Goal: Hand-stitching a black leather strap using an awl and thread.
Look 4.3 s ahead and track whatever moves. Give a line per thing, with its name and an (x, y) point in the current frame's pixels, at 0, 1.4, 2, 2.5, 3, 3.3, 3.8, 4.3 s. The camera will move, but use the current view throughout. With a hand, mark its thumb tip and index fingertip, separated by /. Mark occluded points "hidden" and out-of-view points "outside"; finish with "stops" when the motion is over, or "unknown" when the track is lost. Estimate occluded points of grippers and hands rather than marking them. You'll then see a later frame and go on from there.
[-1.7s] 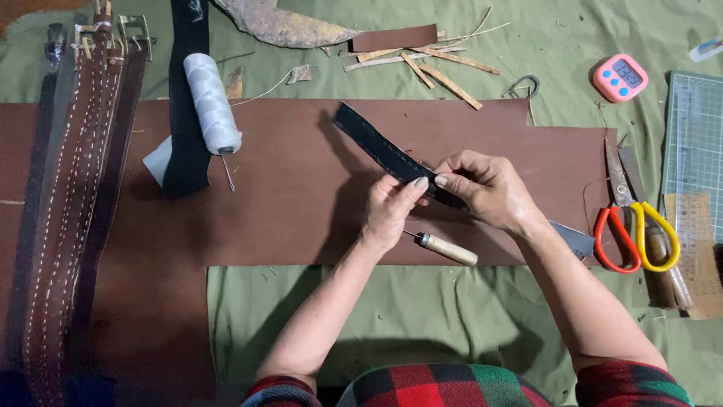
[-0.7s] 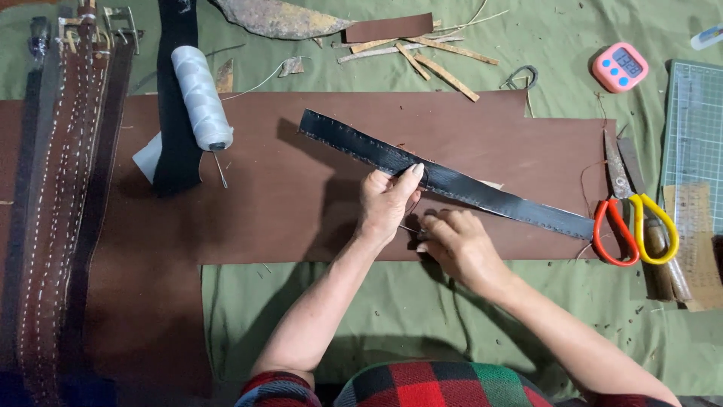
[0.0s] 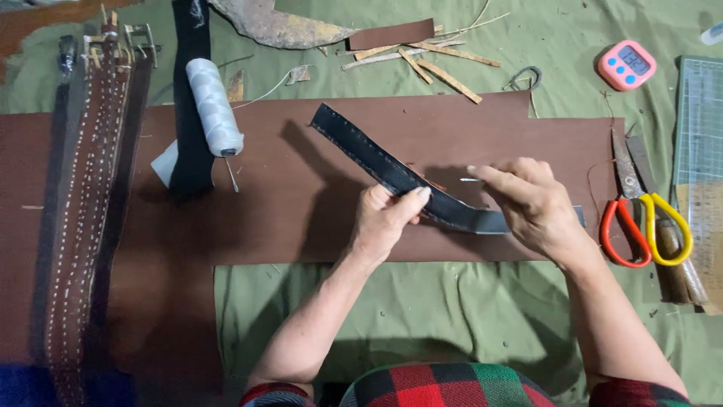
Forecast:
black leather strap: (435, 203) (443, 210) (451, 200) (458, 198) (458, 193) (458, 192) (460, 182) (459, 167)
wooden-handled awl: (479, 181) (450, 187) (455, 175) (460, 173) hidden hidden hidden hidden
left hand: (429, 192)/(425, 193) (444, 203)/(442, 197) (457, 177)/(457, 189) (464, 177)/(460, 191) (458, 176)/(456, 184) (464, 168)/(458, 183) (449, 156)/(452, 182) (460, 153)/(454, 166)
right hand: (487, 189)/(474, 176) (476, 189)/(460, 181) (463, 193)/(459, 183) (467, 193)/(464, 184) (470, 189)/(466, 183) (471, 188)/(469, 182) (473, 161)/(468, 171) (487, 167)/(475, 180)

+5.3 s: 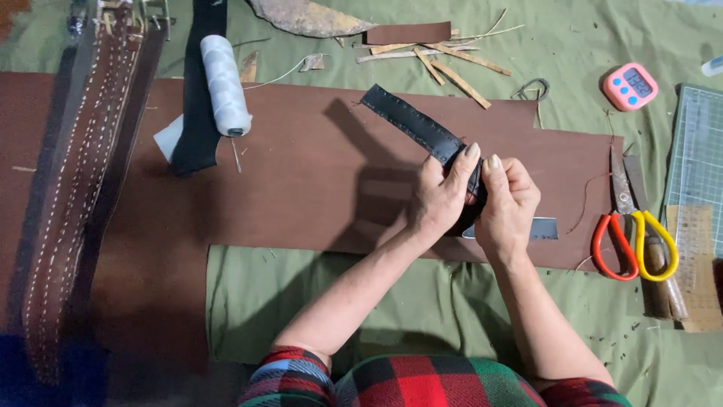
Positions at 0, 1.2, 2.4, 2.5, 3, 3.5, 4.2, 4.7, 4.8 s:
black leather strap: (472, 179) (450, 168) (487, 179) (489, 180) (486, 179) (489, 185) (489, 182) (484, 196) (477, 209)
left hand: (474, 148)/(470, 169) (464, 164)/(462, 185) (482, 152)/(485, 185) (479, 154)/(483, 178) (479, 152)/(482, 172) (481, 161)/(481, 185) (483, 161)/(483, 172) (482, 182)/(477, 183) (471, 196)/(481, 188)
right hand: (491, 158)/(480, 179) (493, 177)/(484, 195) (503, 201)/(506, 197) (479, 206)/(507, 196) (498, 189)/(504, 189) (513, 163)/(515, 170) (473, 206)/(476, 201) (470, 245)/(478, 226) (532, 225)/(547, 193)

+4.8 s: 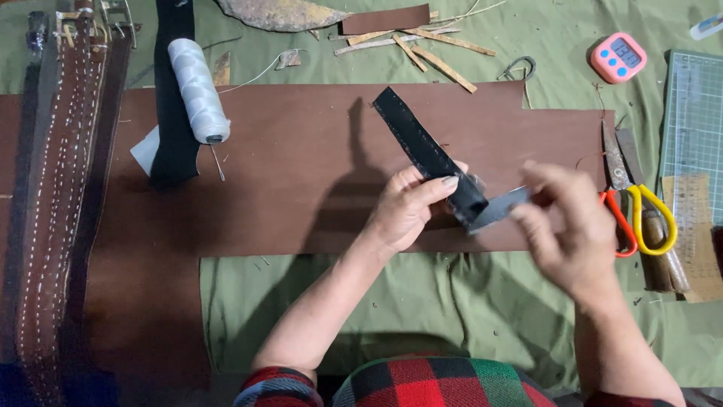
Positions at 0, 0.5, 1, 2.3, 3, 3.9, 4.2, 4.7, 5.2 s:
black leather strap: (461, 194) (466, 220) (470, 227) (468, 229) (473, 230) (493, 208) (488, 212) (471, 218) (470, 219)
left hand: (453, 181)/(464, 172) (462, 208)/(465, 200) (472, 209)/(469, 205) (462, 218)/(474, 198) (471, 219)/(474, 201) (485, 188)/(485, 180) (485, 193)/(485, 186) (468, 212)/(474, 203) (472, 198)/(475, 190)
right hand: (517, 206)/(530, 172) (490, 199)/(477, 221) (489, 206)/(498, 239) (502, 212)/(514, 247) (497, 222)/(488, 252) (497, 200)/(496, 242) (502, 207)/(501, 250) (496, 215)/(499, 253) (494, 214)/(501, 253)

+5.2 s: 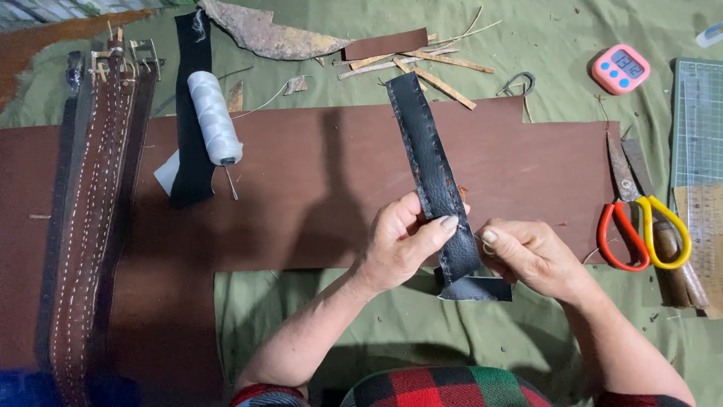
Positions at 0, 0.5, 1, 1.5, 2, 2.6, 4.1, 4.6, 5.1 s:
black leather strap: (456, 237) (449, 241) (449, 241) (449, 237) (447, 234) (452, 230) (426, 231) (428, 232) (420, 244)
wooden-handled awl: (488, 248) (483, 256) (479, 255) (478, 253) (480, 253) (485, 211) (489, 204) stops
left hand: (457, 218)/(461, 209) (463, 229)/(466, 229) (452, 228)/(459, 221) (448, 209)/(450, 187) (441, 203)/(440, 188) (455, 211)/(450, 197) (439, 243)/(435, 214) (431, 249)/(439, 209) (423, 217)/(433, 210)
right hand: (486, 231)/(495, 269) (480, 239)/(478, 274) (474, 238)/(473, 274) (476, 236)/(485, 273) (480, 237)/(485, 272) (486, 209)/(488, 198) (438, 223)/(422, 199) (441, 207)/(435, 211) (445, 213)/(442, 223)

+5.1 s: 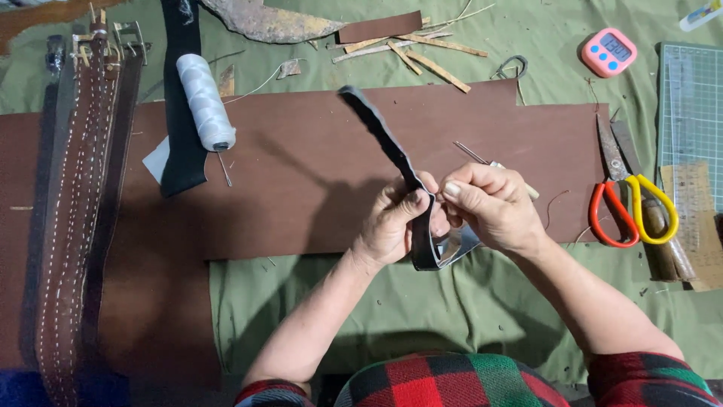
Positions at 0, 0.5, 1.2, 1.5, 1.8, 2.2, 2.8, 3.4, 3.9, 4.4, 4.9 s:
black leather strap: (423, 220) (411, 222) (416, 207) (398, 198) (400, 185) (389, 181) (402, 199) (410, 201) (406, 203) (400, 191) (406, 190)
scissors with red and yellow handles: (621, 180) (621, 180) (621, 180) (593, 174) (608, 170) (559, 191) (494, 188) (494, 181) (488, 181) (478, 244) (455, 227)
left hand: (426, 193)/(435, 187) (399, 177)/(414, 166) (404, 151)/(412, 145) (378, 129)/(388, 114) (378, 117)/(393, 100) (398, 140)/(405, 116) (410, 159)/(424, 141) (415, 158)/(428, 143) (407, 157)/(416, 139) (360, 141)/(373, 131) (370, 150)/(374, 148)
right hand: (447, 188)/(445, 198) (476, 182)/(476, 184) (491, 176)/(498, 163) (589, 201)/(601, 198) (614, 212)/(618, 179) (550, 225)/(581, 166) (485, 213)/(508, 160) (493, 193)/(507, 154) (489, 198)/(502, 157) (474, 286)/(472, 219) (451, 255)/(444, 211)

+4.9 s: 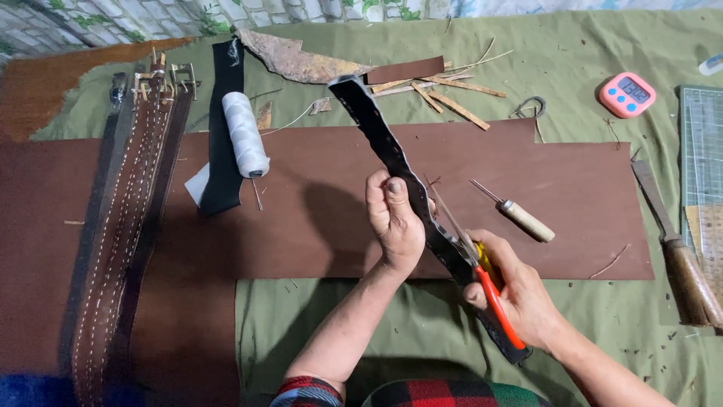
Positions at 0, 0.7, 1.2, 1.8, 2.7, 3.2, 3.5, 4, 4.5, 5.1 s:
black leather strap: (427, 220) (427, 216) (424, 218) (412, 209) (415, 208) (419, 221) (442, 233) (446, 239) (436, 232) (399, 213)
scissors with red and yellow handles: (474, 258) (467, 249) (486, 241) (473, 278) (455, 256) (516, 217) (527, 203) (486, 206) (602, 201) (538, 229)
left hand: (395, 182)/(398, 180) (399, 183)/(397, 173) (393, 176)/(397, 176) (382, 171)/(399, 163) (388, 174)/(401, 167) (390, 175)/(409, 167) (415, 192)/(425, 195) (442, 168)/(445, 155) (374, 138)/(395, 123) (313, 50)/(344, 49)
right hand: (470, 285)/(464, 242) (464, 274)/(454, 240) (474, 267)/(473, 230) (519, 305)/(441, 283) (471, 270)/(433, 264) (515, 224)/(484, 212) (471, 242)/(508, 182) (450, 235)/(466, 188) (602, 221)/(609, 197) (395, 194)/(402, 212)

